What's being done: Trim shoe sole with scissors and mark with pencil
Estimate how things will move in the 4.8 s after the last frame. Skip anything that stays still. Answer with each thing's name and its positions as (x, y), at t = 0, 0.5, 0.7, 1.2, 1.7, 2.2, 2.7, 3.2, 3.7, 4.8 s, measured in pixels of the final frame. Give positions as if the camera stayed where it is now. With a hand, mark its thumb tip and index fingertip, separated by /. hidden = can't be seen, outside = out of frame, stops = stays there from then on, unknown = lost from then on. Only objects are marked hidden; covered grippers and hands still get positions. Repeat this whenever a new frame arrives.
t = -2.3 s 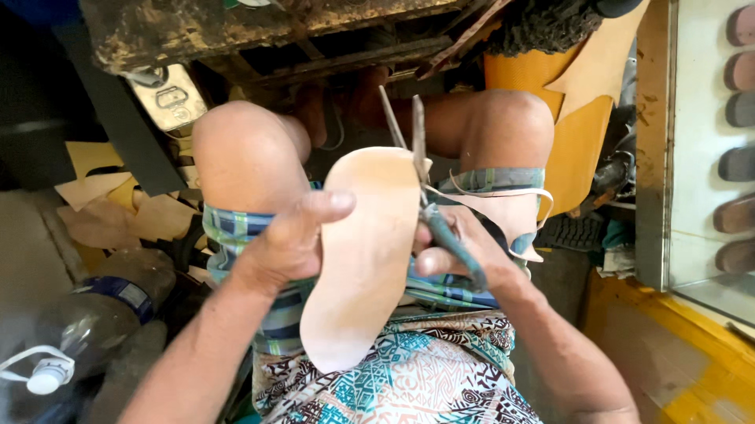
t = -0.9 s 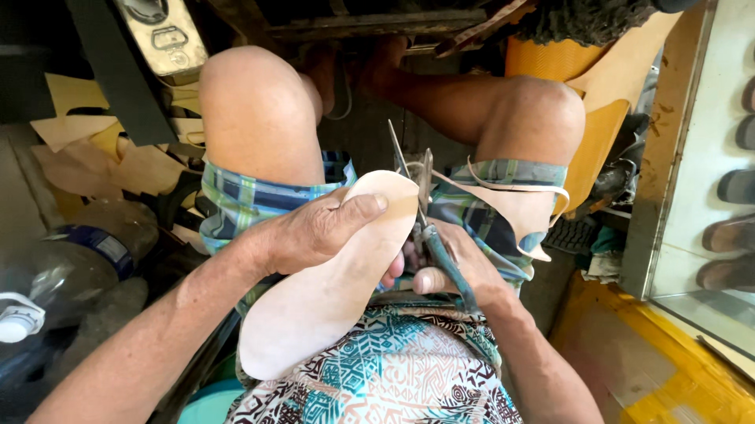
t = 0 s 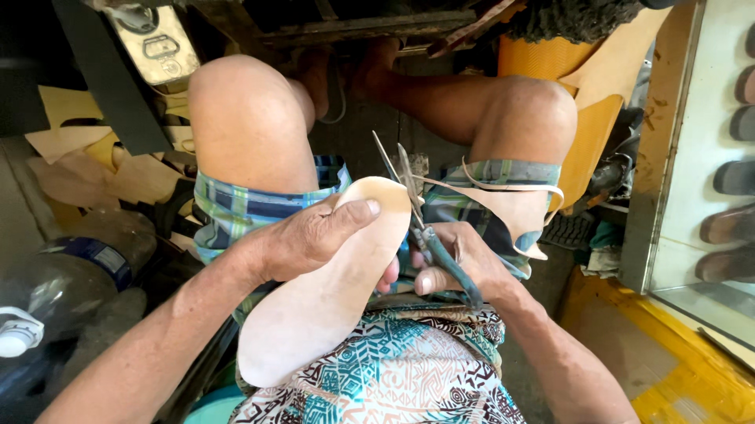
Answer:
tan leather insole: (330, 285) (330, 282) (332, 287) (331, 283) (330, 283) (334, 285) (334, 292) (315, 248) (223, 144) (284, 157)
large teal-handled scissors: (421, 226) (421, 220) (428, 221) (429, 219) (428, 216) (431, 218) (426, 226) (475, 175) (422, 168) (478, 130)
left hand: (379, 207)/(396, 255) (381, 207)/(397, 251) (388, 211)/(403, 254) (385, 206)/(398, 255) (387, 210)/(396, 263) (394, 215)/(399, 268) (399, 218)/(398, 278) (280, 138)/(383, 192) outside/(107, 30) (176, 236)/(183, 182)
right hand: (411, 281)/(418, 266) (413, 278)/(421, 259) (425, 285)/(421, 260) (428, 280)/(434, 258) (432, 278)/(439, 254) (434, 280)/(434, 252) (424, 276)/(446, 268) (453, 225)/(453, 240) (367, 224)/(357, 171) (412, 156)/(414, 139)

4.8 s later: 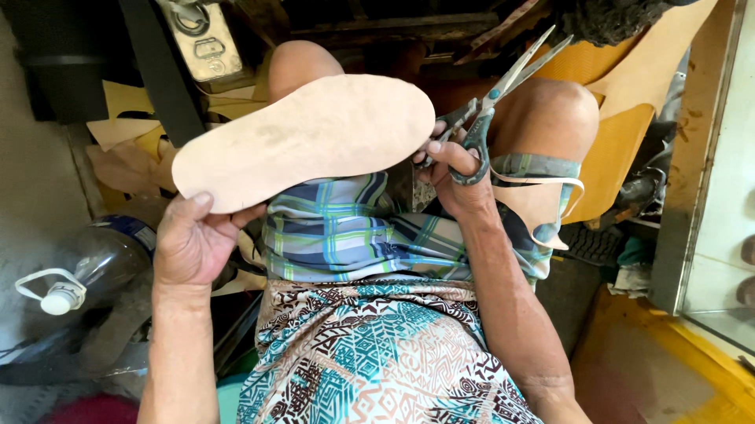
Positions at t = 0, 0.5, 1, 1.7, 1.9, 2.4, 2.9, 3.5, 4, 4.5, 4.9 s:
tan leather insole: (307, 139) (309, 147) (309, 156) (277, 136) (281, 136) (274, 91) (265, 109) (257, 98) outside (322, 107) (357, 145)
tan leather insole: hidden hidden outside outside outside outside (356, 102) (353, 74) (305, 84) (313, 186) (327, 200)
large teal-handled scissors: (486, 108) (440, 112) outside outside stops
left hand: (205, 202)/(216, 156) (223, 206)/(227, 166) (255, 179)/(269, 166) (244, 185)/(254, 136) (249, 183)/(259, 149) (256, 174)/(255, 119) (280, 183)/(268, 145) (272, 172)/(260, 122) (295, 182)/(318, 120) (298, 172)/(309, 141) (297, 151)/(298, 155)
right hand: (427, 144)/(430, 130) (418, 153)/(433, 163) outside outside outside outside (381, 157)/(398, 95) (384, 144)/(410, 75) (332, 168)/(345, 97) (344, 223)/(353, 168) (334, 228)/(359, 201)

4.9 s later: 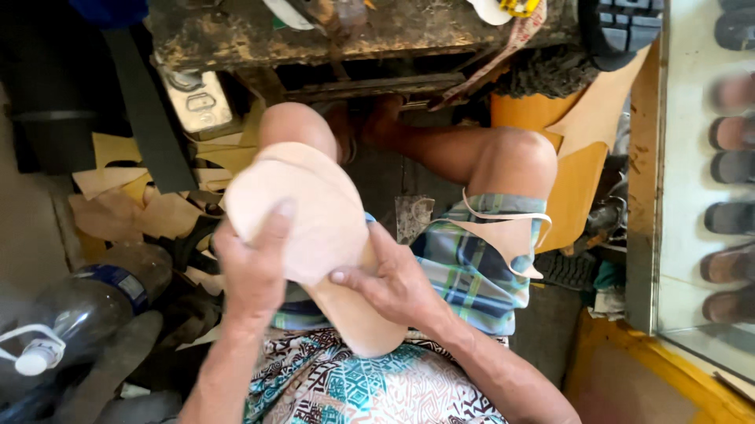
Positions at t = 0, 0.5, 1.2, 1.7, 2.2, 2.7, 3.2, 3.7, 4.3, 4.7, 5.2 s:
tan leather insole: (342, 194) (324, 250) (325, 296) (301, 298) (291, 301) (306, 274) (309, 298) (339, 292) (377, 291) (405, 247) (313, 36)
tan leather insole: (316, 245) (321, 266) (314, 257) (308, 265) (315, 270) (329, 231) (317, 247) (362, 279) (393, 304) (460, 188) (493, 178)
leather offcut with thin strips: (505, 236) (505, 236) (507, 227) (607, 226) hidden hidden hidden hidden hidden hidden hidden
left hand: (289, 203)/(289, 206) (272, 210)/(292, 170) (233, 197)/(270, 164) (217, 196)/(263, 164) (226, 189)/(284, 161) (258, 156)/(285, 117) (238, 209)/(278, 159) (344, 287)/(346, 217) (354, 313)/(372, 275) (399, 245)/(399, 222) outside
right hand: (323, 271)/(346, 245) (334, 294)/(339, 282) (477, 240)/(514, 195) (583, 231)/(630, 200) outside (397, 286)/(386, 266) (369, 288)/(374, 255) (358, 288)/(360, 260) (382, 271)/(379, 272) (477, 216)/(481, 207) (510, 199)/(512, 191)

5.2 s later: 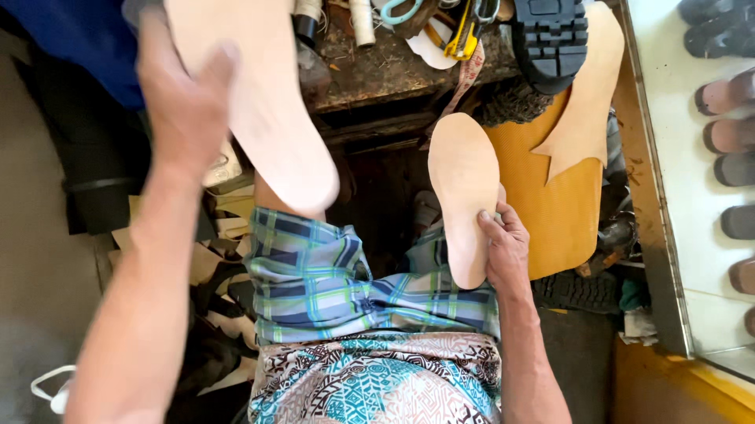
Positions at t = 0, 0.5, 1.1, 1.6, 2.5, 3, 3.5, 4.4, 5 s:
tan leather insole: (260, 94) (251, 42) (286, 68) (286, 68) (286, 68) (286, 68) (335, 47) (454, 1) (454, 1)
tan leather insole: (465, 198) (465, 197) (465, 218) (459, 217) (311, 255) (264, 251) (257, 261) stops
dark worn wooden block: (309, 71) (309, 71) (309, 71) (309, 71) (309, 71) (309, 71) (309, 71) (264, 51) (342, 25)
left hand: (229, 49)/(203, 13) (197, 9)/outside (183, 184)/(191, 149) unknown
right hand: (482, 215)/(484, 208) (482, 214)/(482, 202) (483, 216)/(482, 202) (476, 209)/(479, 198) (357, 272)/(351, 255) (312, 252)/(314, 247) (375, 51)/(376, 57) (260, 85)/(278, 29) (326, 51)/(362, 8)

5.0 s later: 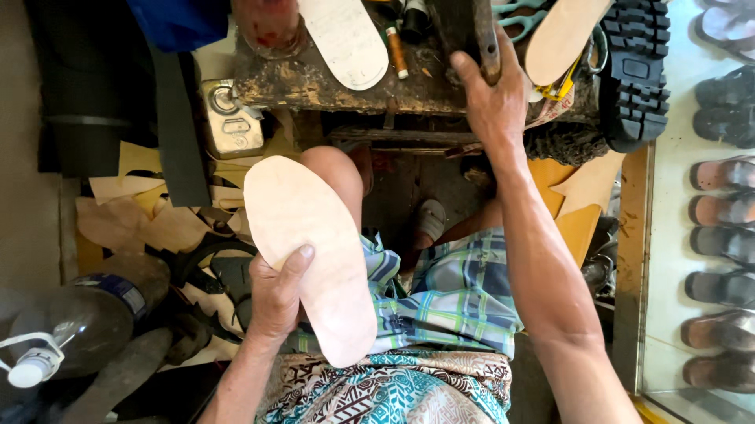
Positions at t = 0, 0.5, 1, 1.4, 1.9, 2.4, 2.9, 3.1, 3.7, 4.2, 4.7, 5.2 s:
tan leather insole: (314, 257) (313, 256) (315, 256) (309, 253) (305, 284) (275, 248) (280, 268) (280, 275) (300, 292) (310, 305) stops
dark worn wooden block: (470, 33) (456, 41) (459, 54) (459, 54) (459, 54) hidden hidden hidden hidden hidden hidden hidden
white paper insole template: (344, 41) (344, 41) (336, 35) (360, 41) (324, 231) (321, 226) (300, 234) (302, 241) (316, 256) (322, 267) stops
left hand: (307, 251)/(309, 228) (306, 251)/(308, 227) (306, 251)/(309, 224) (302, 248)/(307, 219) (297, 239)/(311, 239) (308, 239)/(306, 227) (257, 226)/(242, 192) (257, 225)/(244, 203) (269, 233)/(266, 223) (275, 245)/(251, 216) (271, 240)/(254, 214) (271, 240)/(256, 212)
right hand: (454, 58)/(493, 21) (438, 78)/(498, 17) (342, 66)/(373, 17) (389, 39)/(391, 35) (388, 287)/(391, 271) (379, 282)/(376, 253) (371, 270)/(366, 234) (372, 275)/(367, 237) (378, 287)/(374, 245) (358, 270)/(356, 225) (358, 272)/(358, 227) (357, 271)/(364, 225)

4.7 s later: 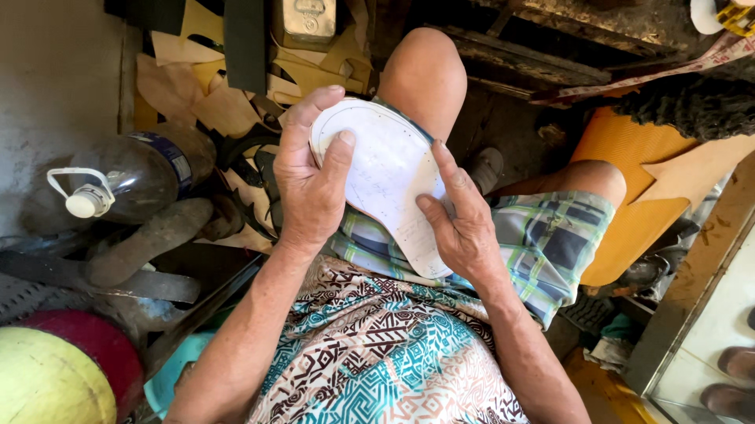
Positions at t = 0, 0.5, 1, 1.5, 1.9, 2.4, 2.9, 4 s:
tan leather insole: (368, 217) (366, 212) (363, 215) (370, 200) (376, 168) (373, 169) (371, 169) (383, 178)
white paper insole template: (387, 179) (386, 176) (385, 178) (395, 169) (415, 149) (412, 146) (411, 150) (423, 164)
left hand: (344, 129)/(332, 91) (344, 128)/(336, 88) (349, 132)/(334, 98) (359, 113)/(344, 63) (401, 62)/(404, 18) (401, 69)/(401, 27) (395, 67)/(401, 23) (402, 112)/(410, 46)
right hand: (423, 196)/(440, 143) (420, 195)/(445, 144) (417, 201)/(443, 147) (432, 210)/(435, 168) (430, 212)/(433, 184) (426, 216)/(459, 168) (431, 212)/(428, 194) (452, 196)/(449, 202)

